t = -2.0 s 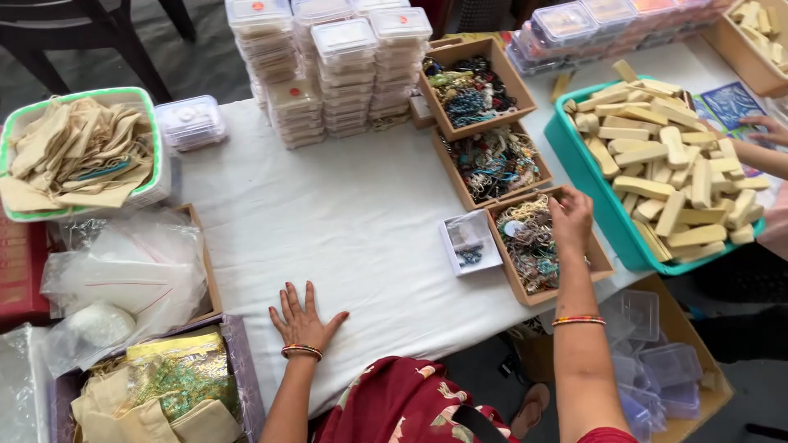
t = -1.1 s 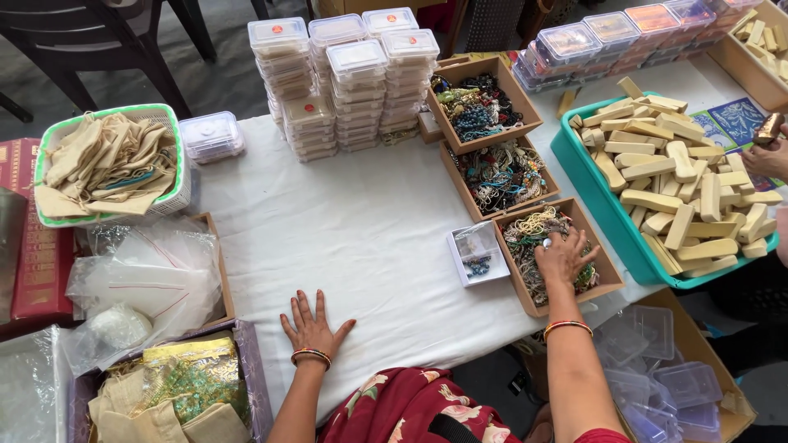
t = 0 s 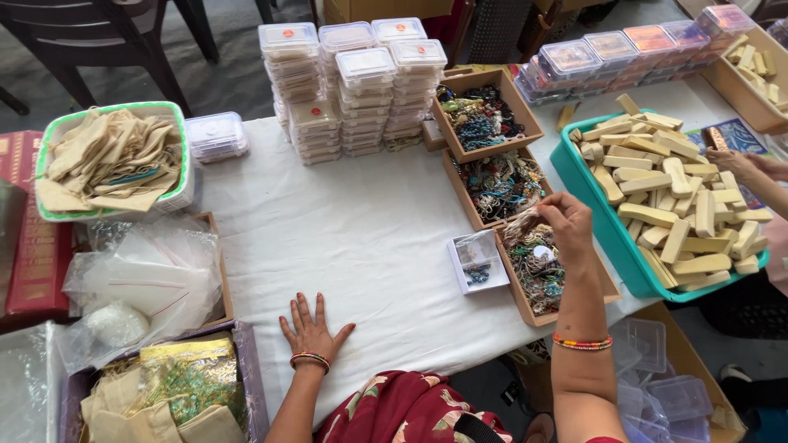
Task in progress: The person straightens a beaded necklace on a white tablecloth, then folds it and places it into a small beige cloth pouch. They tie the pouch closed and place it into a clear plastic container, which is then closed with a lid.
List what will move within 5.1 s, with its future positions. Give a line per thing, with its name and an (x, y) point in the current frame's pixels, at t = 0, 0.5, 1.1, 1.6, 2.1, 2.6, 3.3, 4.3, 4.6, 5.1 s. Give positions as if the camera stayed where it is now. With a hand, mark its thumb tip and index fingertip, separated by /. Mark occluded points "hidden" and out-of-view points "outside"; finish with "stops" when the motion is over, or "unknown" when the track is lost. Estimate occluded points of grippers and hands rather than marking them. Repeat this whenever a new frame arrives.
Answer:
brown and white beaded necklace: (524, 223) (362, 280) (353, 278) (360, 259) (363, 255) (358, 257) (354, 274) (347, 276) (351, 276) (355, 271)
left hand: (355, 325)/(317, 291) (311, 304)/(290, 287) (304, 291)/(299, 290) (269, 284)/(270, 284) (277, 274)/(279, 283) (287, 283)/(282, 282) (328, 317)/(303, 286) (314, 311)/(294, 288) (298, 298)/(292, 297) (313, 298)/(294, 283)
right hand: (542, 206)/(539, 205) (411, 246)/(411, 243) (391, 283)/(387, 277) (440, 227)/(442, 227) (437, 225)/(437, 223) (427, 236)/(430, 233) (403, 269)/(412, 242) (397, 269)/(396, 254) (412, 256)/(413, 249) (409, 269)/(403, 246)

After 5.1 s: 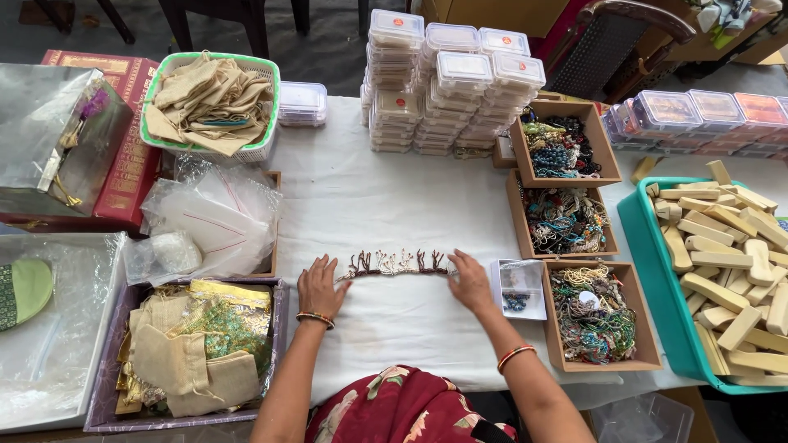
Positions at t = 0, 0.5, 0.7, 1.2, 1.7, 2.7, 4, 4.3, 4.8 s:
brown and white beaded necklace: (395, 266) (384, 270) (384, 270) (387, 267) (395, 266) (406, 250) (394, 246) (396, 250) (395, 258)
left hand: (349, 281)/(334, 262) (358, 294)/(334, 261) (358, 294)/(334, 261) (355, 292)/(337, 259) (330, 281)/(325, 280) (326, 244)/(331, 244) (313, 239)/(313, 234) (315, 247)/(314, 241) (318, 258)/(320, 254)
right hand: (448, 278)/(448, 255) (426, 289)/(429, 265) (420, 270)/(434, 247) (446, 275)/(457, 258) (465, 275)/(468, 272) (487, 252)/(487, 249) (476, 251)/(477, 251) (473, 247)/(477, 246) (474, 258)/(477, 257)

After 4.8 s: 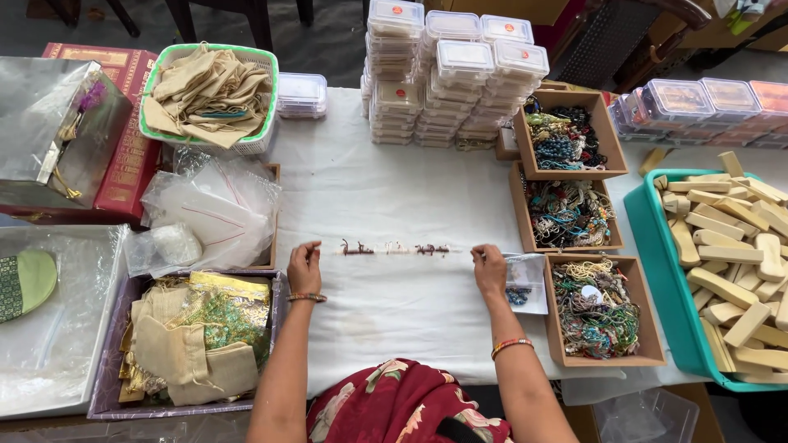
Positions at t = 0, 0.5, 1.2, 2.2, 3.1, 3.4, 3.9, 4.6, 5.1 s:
brown and white beaded necklace: (393, 250) (393, 263) (398, 261) (387, 258) (382, 265) (380, 268) (394, 272) (393, 268) (388, 267)
left hand: (316, 249)/(318, 245) (358, 283)/(340, 254) (356, 281)/(339, 249) (368, 267)/(355, 241) (363, 285)/(357, 252) (363, 283)/(343, 251) (364, 291)/(350, 259) (350, 297)/(334, 265) (351, 299)/(336, 268)
right hand: (472, 250)/(475, 250) (359, 296)/(364, 265) (346, 292)/(352, 254) (416, 277)/(425, 249) (413, 280)/(421, 253) (387, 280)/(402, 248) (435, 271)/(450, 249) (375, 282)/(391, 252) (402, 269)/(420, 243)

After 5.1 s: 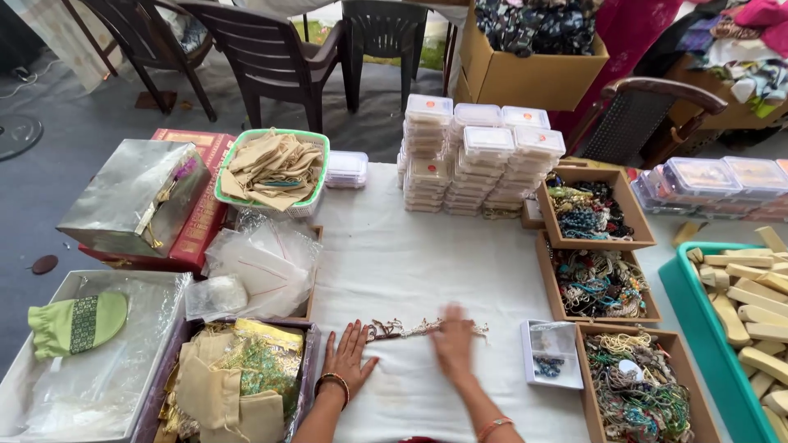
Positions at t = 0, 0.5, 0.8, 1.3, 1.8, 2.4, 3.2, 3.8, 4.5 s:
brown and white beaded necklace: (415, 329) (415, 331) (414, 337) (407, 332) (415, 326) (409, 329) (415, 327) (403, 353) (414, 329)
left hand: (377, 359)/(365, 326) (375, 359)/(364, 327) (368, 332)/(362, 336) (384, 337)/(372, 307) (392, 351)/(386, 318) (425, 329)/(423, 334) (375, 335)/(364, 312) (372, 351)/(372, 350) (368, 332)/(361, 315)
right hand: (428, 333)/(447, 308) (460, 341)/(461, 321) (462, 339)/(461, 333) (419, 326)/(434, 303) (468, 341)/(474, 319) (428, 323)/(424, 317) (455, 330)/(460, 310) (419, 351)/(416, 354) (471, 336)/(474, 320)

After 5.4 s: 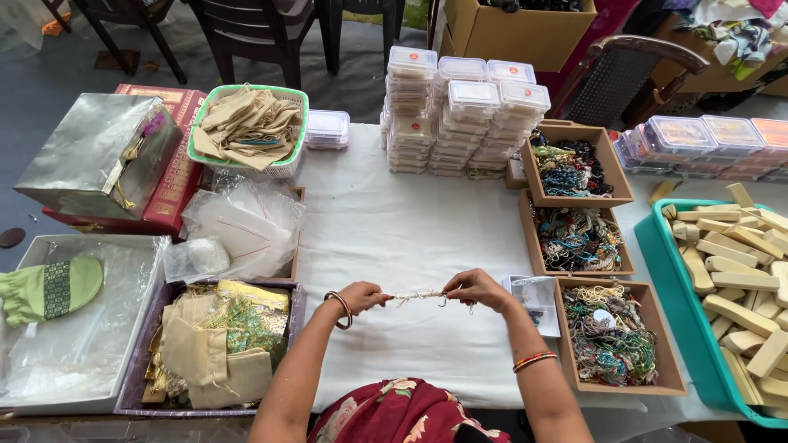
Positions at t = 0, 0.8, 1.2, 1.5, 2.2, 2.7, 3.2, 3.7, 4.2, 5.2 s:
brown and white beaded necklace: (416, 297) (398, 300) (413, 308) (411, 293) (396, 282) (403, 281) (397, 282) (409, 278) (396, 277) (405, 280)
left hand: (388, 296)/(383, 307) (392, 300)/(387, 292) (391, 307)/(384, 321) (373, 293)/(362, 305) (362, 270)/(353, 287) (366, 283)/(359, 273) (345, 283)/(334, 288) (386, 299)/(377, 309) (379, 257)/(384, 255) (400, 271)/(408, 285)
right hand: (446, 295)/(444, 292) (405, 297)/(409, 294) (434, 304)/(428, 304) (459, 289)/(452, 284) (419, 285)/(425, 291) (432, 274)/(439, 256) (447, 286)/(443, 268) (404, 303)/(403, 263) (399, 283)/(410, 281) (412, 268)/(412, 263)

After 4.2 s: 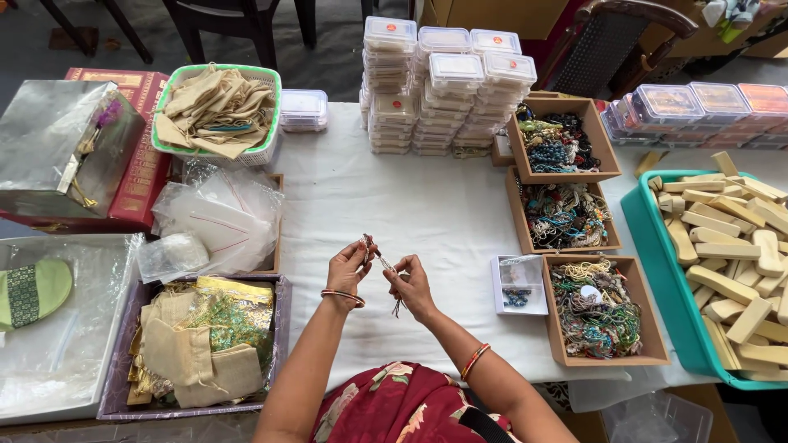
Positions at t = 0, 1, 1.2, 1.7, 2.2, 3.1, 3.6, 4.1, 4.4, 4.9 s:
brown and white beaded necklace: (383, 265) (391, 268) (392, 272) (381, 273) (392, 280) (390, 269) (383, 267) (388, 287) (392, 298) (395, 292)
left hand: (364, 244)/(370, 242) (386, 259)/(395, 273) (387, 255)/(397, 263) (378, 254)/(376, 255) (388, 273)/(391, 282) (386, 267)/(391, 273) (387, 261)/(388, 269) (388, 272)/(388, 285) (390, 270)/(399, 287) (393, 275)/(392, 283)
right hand: (386, 270)/(397, 268) (398, 255)/(398, 250) (400, 256)/(399, 257) (385, 285)/(381, 280) (396, 270)/(396, 264) (415, 258)/(413, 254) (406, 274)/(409, 272) (389, 293)/(387, 294) (389, 293)/(393, 290) (396, 285)/(395, 277)

